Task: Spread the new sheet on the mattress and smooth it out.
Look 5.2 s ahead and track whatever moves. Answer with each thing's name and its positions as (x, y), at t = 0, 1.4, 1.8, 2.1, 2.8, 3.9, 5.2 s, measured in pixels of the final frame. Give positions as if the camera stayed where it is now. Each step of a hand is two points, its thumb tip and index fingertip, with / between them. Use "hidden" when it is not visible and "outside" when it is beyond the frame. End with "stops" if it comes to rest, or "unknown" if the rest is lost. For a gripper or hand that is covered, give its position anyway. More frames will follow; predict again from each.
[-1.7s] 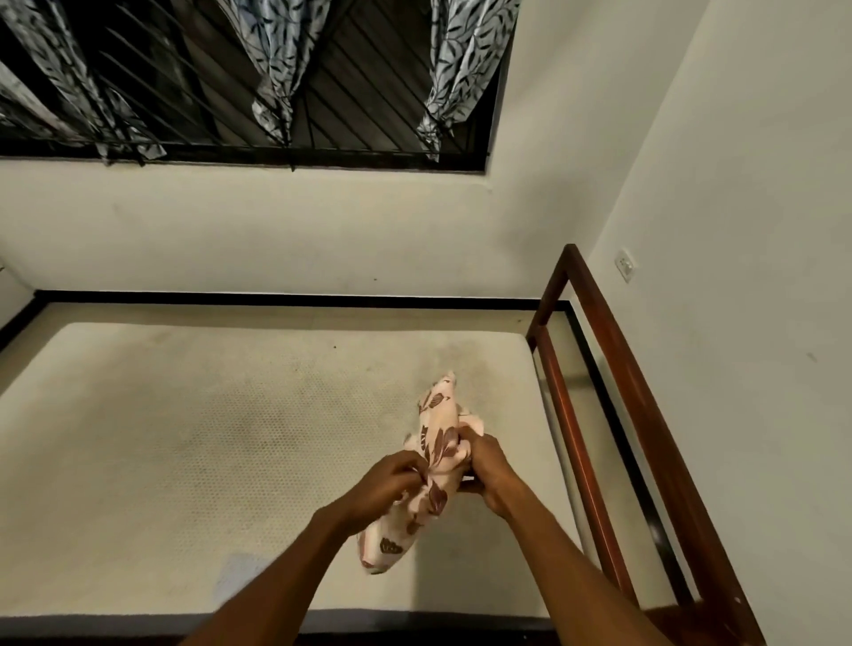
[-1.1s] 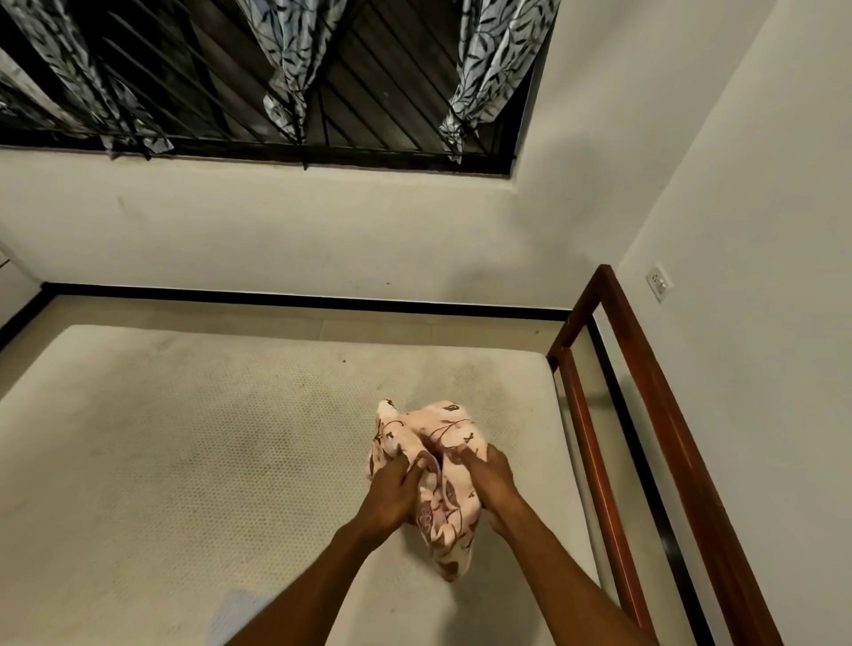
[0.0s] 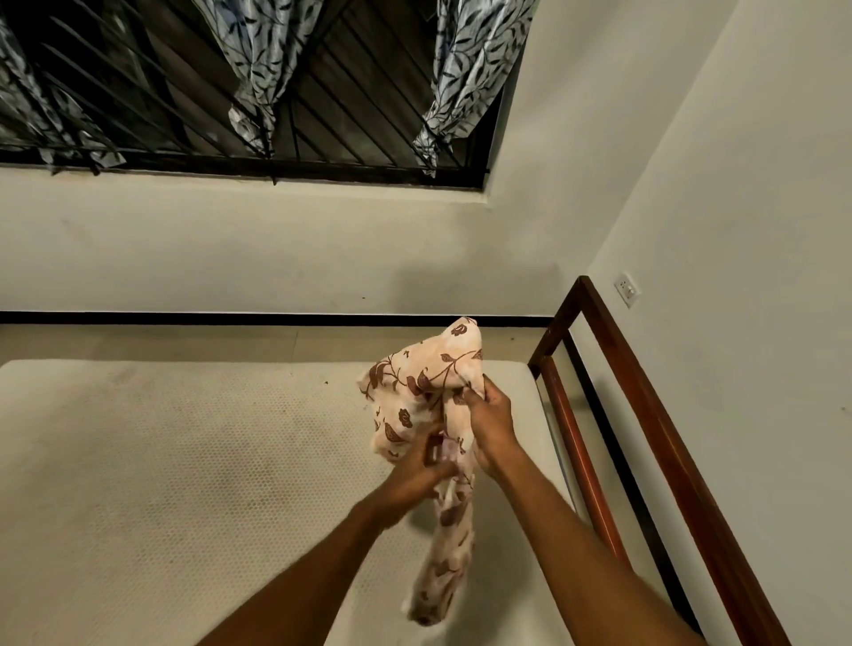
peach floral bed sheet: (437, 420) (434, 512) (444, 505) (441, 501) (452, 503) (426, 464) (441, 468)
left hand: (462, 463)/(450, 431) (456, 448)/(458, 447) (466, 494)/(464, 429) (450, 478)/(450, 483) (384, 402)/(381, 403) (393, 381)/(398, 388) (414, 369)/(410, 366)
right hand: (464, 394)/(454, 376) (440, 469)/(435, 438) (485, 427)/(451, 432) (491, 425)/(466, 437) (555, 406)/(542, 422) (549, 398)/(545, 370) (532, 342)/(530, 337)

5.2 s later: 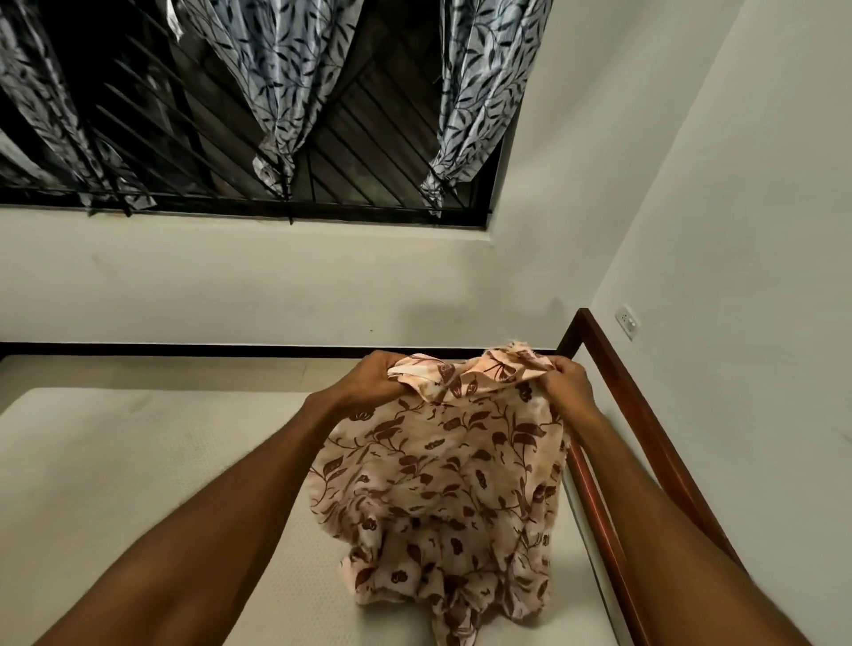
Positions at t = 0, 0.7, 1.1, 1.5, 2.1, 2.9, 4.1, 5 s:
peach floral bed sheet: (446, 486) (431, 489) (433, 486) (449, 522) (454, 531) (462, 520) (431, 486) (406, 236)
left hand: (420, 389)/(417, 387) (388, 401)/(391, 396) (375, 398)/(368, 377) (469, 409)/(472, 409) (442, 411)/(458, 424) (329, 426)/(320, 426) (269, 373)/(263, 377) outside/(203, 8)
right hand: (531, 366)/(530, 361) (543, 391)/(540, 383) (520, 390)/(512, 399) (475, 415)/(465, 401) (490, 416)/(488, 416) (581, 441)/(594, 438) (591, 369)/(581, 370) (608, 100)/(601, 89)

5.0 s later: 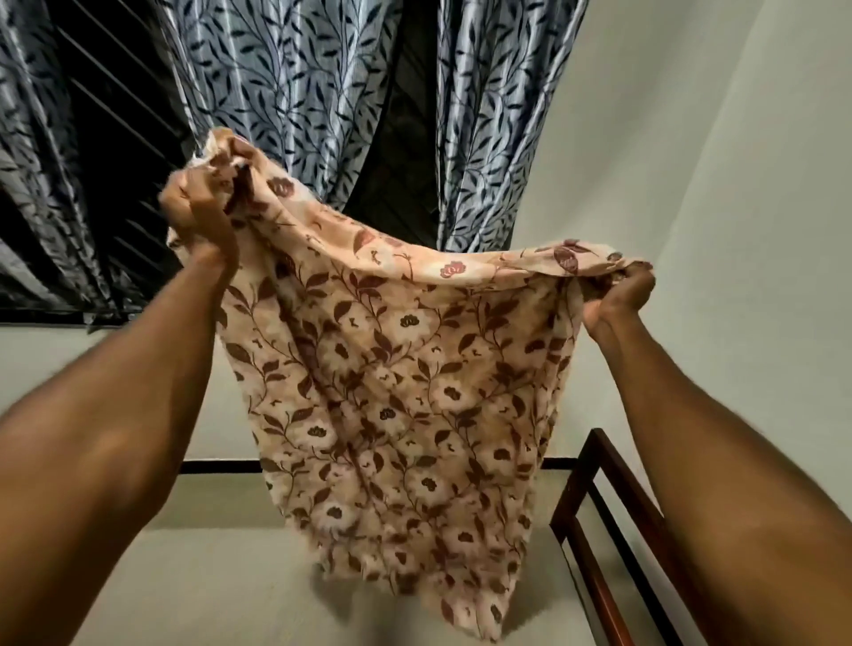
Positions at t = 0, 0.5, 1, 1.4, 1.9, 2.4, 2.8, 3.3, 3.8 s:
peach floral bed sheet: (406, 400) (390, 502) outside outside outside outside outside outside outside
right hand: (607, 262)/(598, 250) (599, 481)/(596, 493) outside outside outside outside outside outside outside

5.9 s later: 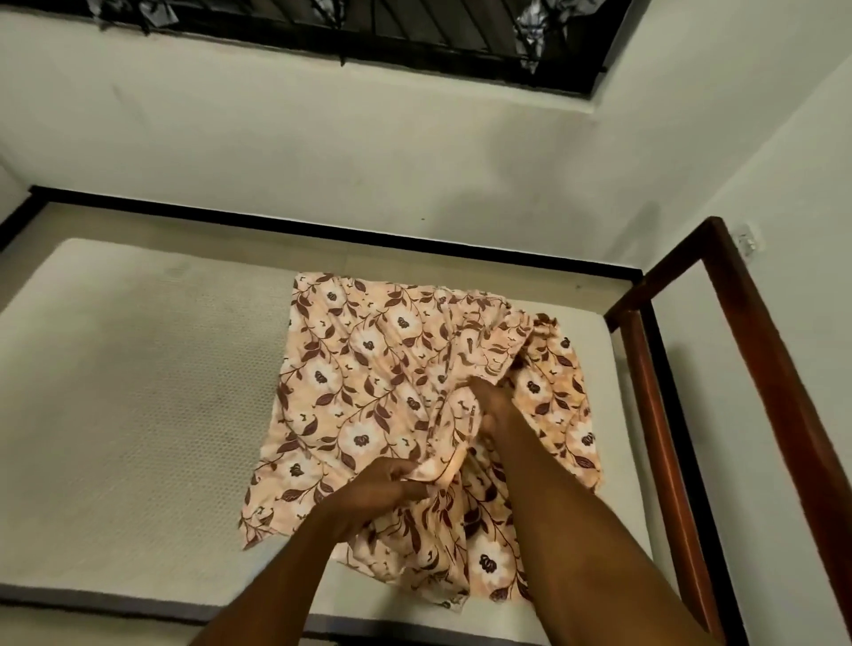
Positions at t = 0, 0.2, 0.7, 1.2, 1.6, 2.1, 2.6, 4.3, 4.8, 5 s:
peach floral bed sheet: (419, 420) (403, 414) (268, 409) (131, 414) (93, 406) (307, 393) (307, 393) (437, 491) (436, 525) (438, 537)
left hand: (426, 491)/(432, 481) (358, 460)/(366, 455) (163, 409)/(165, 419) outside outside (26, 439)/(13, 429) (264, 510)/(266, 512) (452, 613)/(451, 600) unknown

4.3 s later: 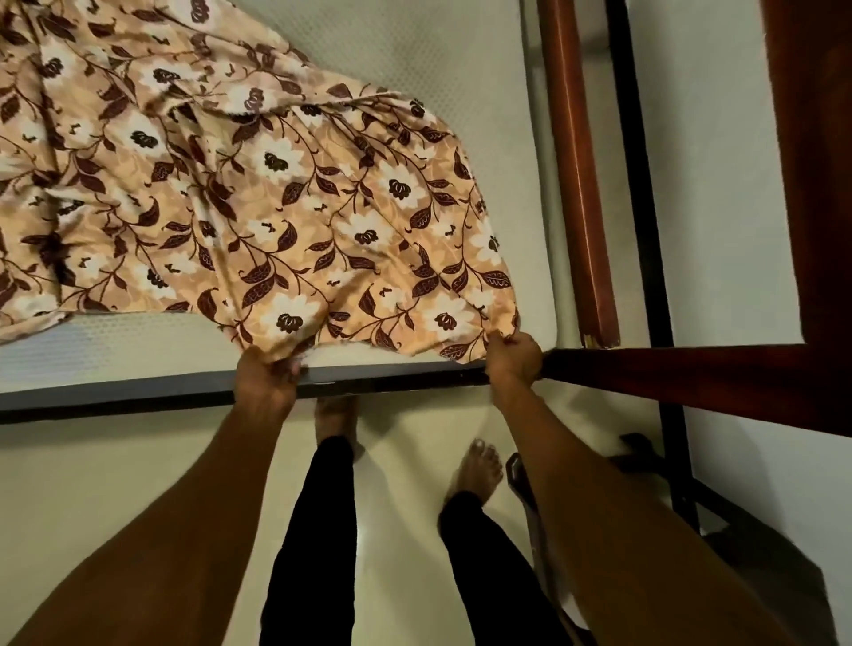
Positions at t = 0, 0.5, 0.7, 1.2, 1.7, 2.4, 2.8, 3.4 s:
peach floral bed sheet: (173, 187) (174, 232) (194, 250) (217, 241) (237, 253) (256, 236) (314, 198) (316, 206)
right hand: (495, 331)/(500, 337) (538, 362)/(540, 354) (553, 383)/(553, 381) (557, 398)/(553, 398) (538, 389)/(546, 393) (528, 364)/(514, 366) (573, 389)/(572, 380) (562, 394)/(543, 408)

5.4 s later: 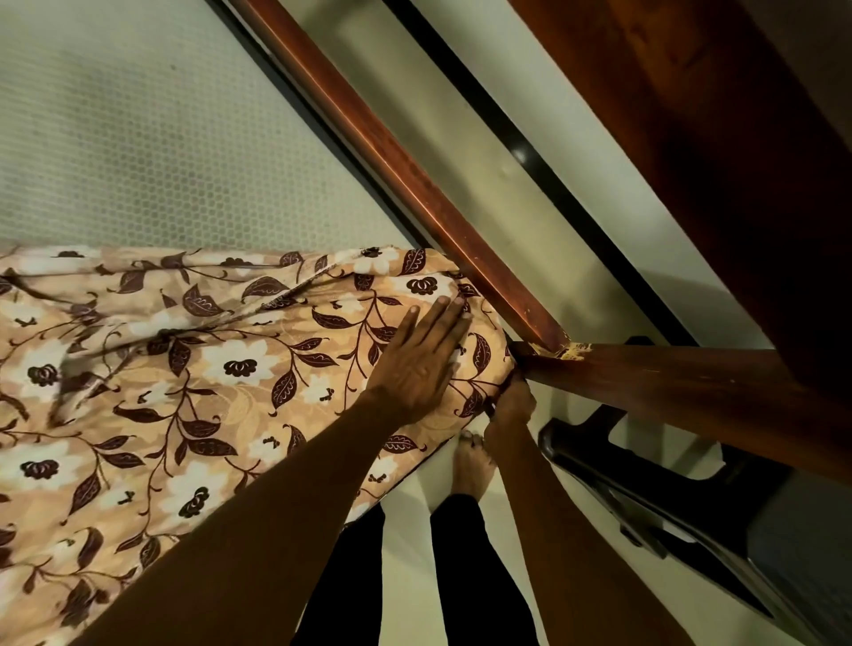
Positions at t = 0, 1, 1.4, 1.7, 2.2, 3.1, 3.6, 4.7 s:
peach floral bed sheet: (160, 406) outside outside outside outside outside outside outside
left hand: (458, 353)/(461, 307) outside unknown
right hand: (509, 371)/(492, 376) outside unknown

